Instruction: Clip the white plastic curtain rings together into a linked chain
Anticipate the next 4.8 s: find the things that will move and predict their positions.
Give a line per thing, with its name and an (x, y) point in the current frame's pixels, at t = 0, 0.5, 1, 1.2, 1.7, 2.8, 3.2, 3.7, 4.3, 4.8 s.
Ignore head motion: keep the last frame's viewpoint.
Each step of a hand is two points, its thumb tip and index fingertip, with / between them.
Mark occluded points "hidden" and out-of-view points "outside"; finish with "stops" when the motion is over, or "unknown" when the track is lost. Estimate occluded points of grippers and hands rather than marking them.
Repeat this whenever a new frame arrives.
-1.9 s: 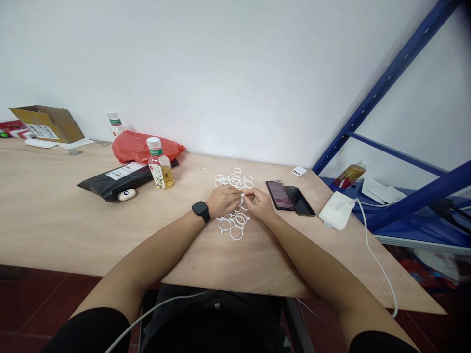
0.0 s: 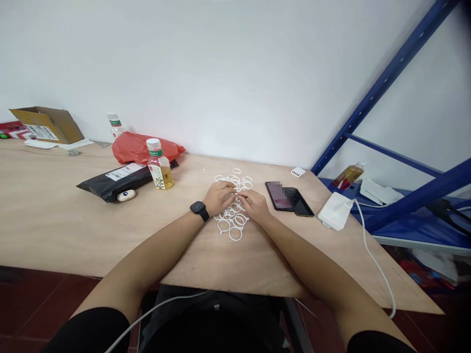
left hand: (236, 195)/(237, 193) (232, 192)/(230, 195) (230, 190)/(232, 189) (232, 191)/(235, 187) (237, 195)/(236, 193) (237, 195)/(239, 194) (233, 190)/(235, 188) (235, 199)/(228, 203) (235, 197)/(228, 202) (237, 197)/(238, 191)
right hand: (240, 197)/(236, 196) (238, 199)/(236, 196) (241, 200)/(238, 201) (240, 199)/(237, 200) (242, 194)/(239, 190) (242, 195)/(236, 193) (244, 192)/(236, 186) (246, 197)/(242, 193) (248, 196)/(246, 192) (241, 195)/(239, 193)

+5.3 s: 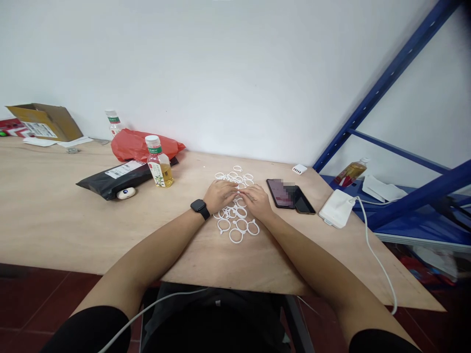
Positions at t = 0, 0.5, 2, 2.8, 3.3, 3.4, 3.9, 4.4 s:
white plastic curtain ring: hidden hidden (222, 180) (239, 190) (240, 192) (240, 192) hidden hidden
left hand: (237, 194)/(238, 192) (239, 194)/(239, 194) (224, 181)/(225, 180) (237, 194)/(239, 190) (238, 193)/(240, 193) (238, 193)/(239, 193) (217, 182)/(221, 180) (221, 189)/(218, 190)

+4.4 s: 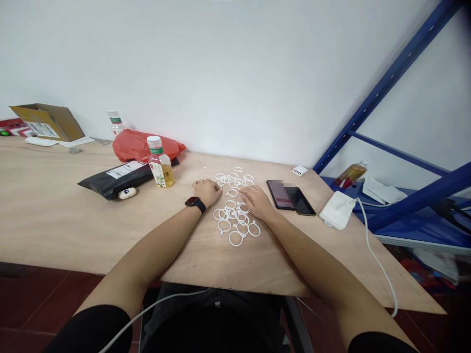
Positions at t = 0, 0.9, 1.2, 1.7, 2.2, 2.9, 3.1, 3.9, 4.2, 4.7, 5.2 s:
white plastic curtain ring: (219, 186) (241, 192) (239, 193) (239, 194) hidden hidden hidden hidden hidden hidden hidden
left hand: (222, 190)/(218, 191) (239, 202)/(240, 196) (238, 195)/(239, 192) (238, 194)/(240, 194) (243, 204)/(242, 199) (238, 194)/(237, 197) (238, 196)/(237, 199) (239, 197)/(236, 194) (235, 190)/(233, 194) (232, 188)/(227, 174) (238, 193)/(239, 192)
right hand: (242, 195)/(236, 192) (245, 192)/(242, 190) (242, 195)/(239, 193) (242, 195)/(239, 194) (249, 193)/(242, 187) (251, 189)/(251, 190) (253, 184)/(253, 183) (250, 187)/(248, 185) (247, 190)/(245, 188) (248, 189)/(246, 186) (241, 194)/(237, 192)

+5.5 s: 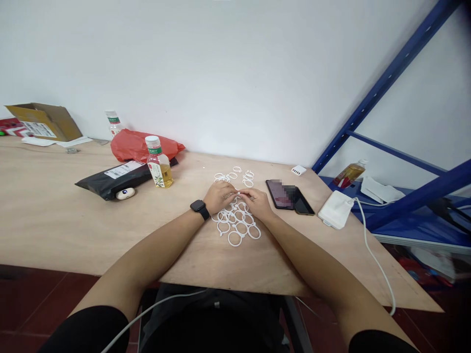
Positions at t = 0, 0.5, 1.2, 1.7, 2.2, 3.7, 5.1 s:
white plastic curtain ring: hidden hidden hidden hidden hidden (247, 183) (237, 191)
right hand: (240, 194)/(237, 192) (240, 195)/(237, 195) (249, 195)/(243, 190) (247, 191)/(245, 189) (241, 193)/(239, 192) (248, 193)/(247, 189) (238, 196)/(236, 188)

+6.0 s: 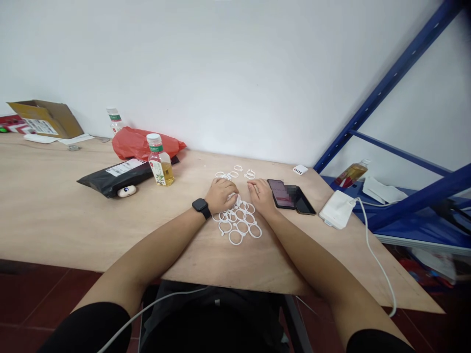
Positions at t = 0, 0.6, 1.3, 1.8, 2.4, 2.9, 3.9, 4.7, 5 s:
white plastic curtain ring: (249, 176) (248, 178) (236, 180) (234, 186) (233, 188) hidden hidden hidden hidden
white plastic curtain ring: hidden hidden hidden (251, 176) (249, 179) (248, 181) (239, 182) (233, 187) (233, 186)
left hand: (238, 195)/(238, 194) (241, 198)/(239, 198) (234, 187)/(235, 182) (233, 185)/(234, 184) stops
right hand: (250, 185)/(246, 184) (247, 184)/(247, 181) (238, 184)/(237, 184) (235, 186)/(232, 183) (242, 181)/(238, 176) (244, 186)/(247, 185) (242, 185)/(240, 186) (234, 188)/(233, 184) (235, 187)/(232, 186)

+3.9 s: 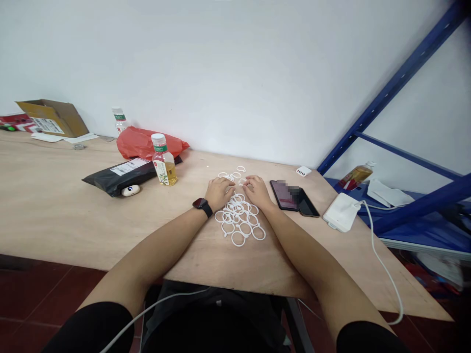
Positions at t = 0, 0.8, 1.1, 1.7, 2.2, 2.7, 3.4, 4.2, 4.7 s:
white plastic curtain ring: hidden hidden hidden hidden (223, 177) (223, 177) (220, 177) (239, 182) (237, 186)
left hand: (234, 187)/(235, 186) (234, 188)/(236, 187) (235, 187)/(235, 186) (235, 187)/(234, 188) (228, 184)/(228, 182) (224, 188)/(222, 189) (227, 187)/(223, 176) (236, 190)/(236, 181) (236, 190)/(238, 183)
right hand: (245, 186)/(243, 187) (237, 188)/(236, 185) (238, 188)/(235, 186) (238, 188)/(233, 187) (241, 188)/(238, 189) (241, 187)/(238, 188) (241, 187)/(238, 189) (241, 185)/(239, 179) (238, 187)/(235, 186)

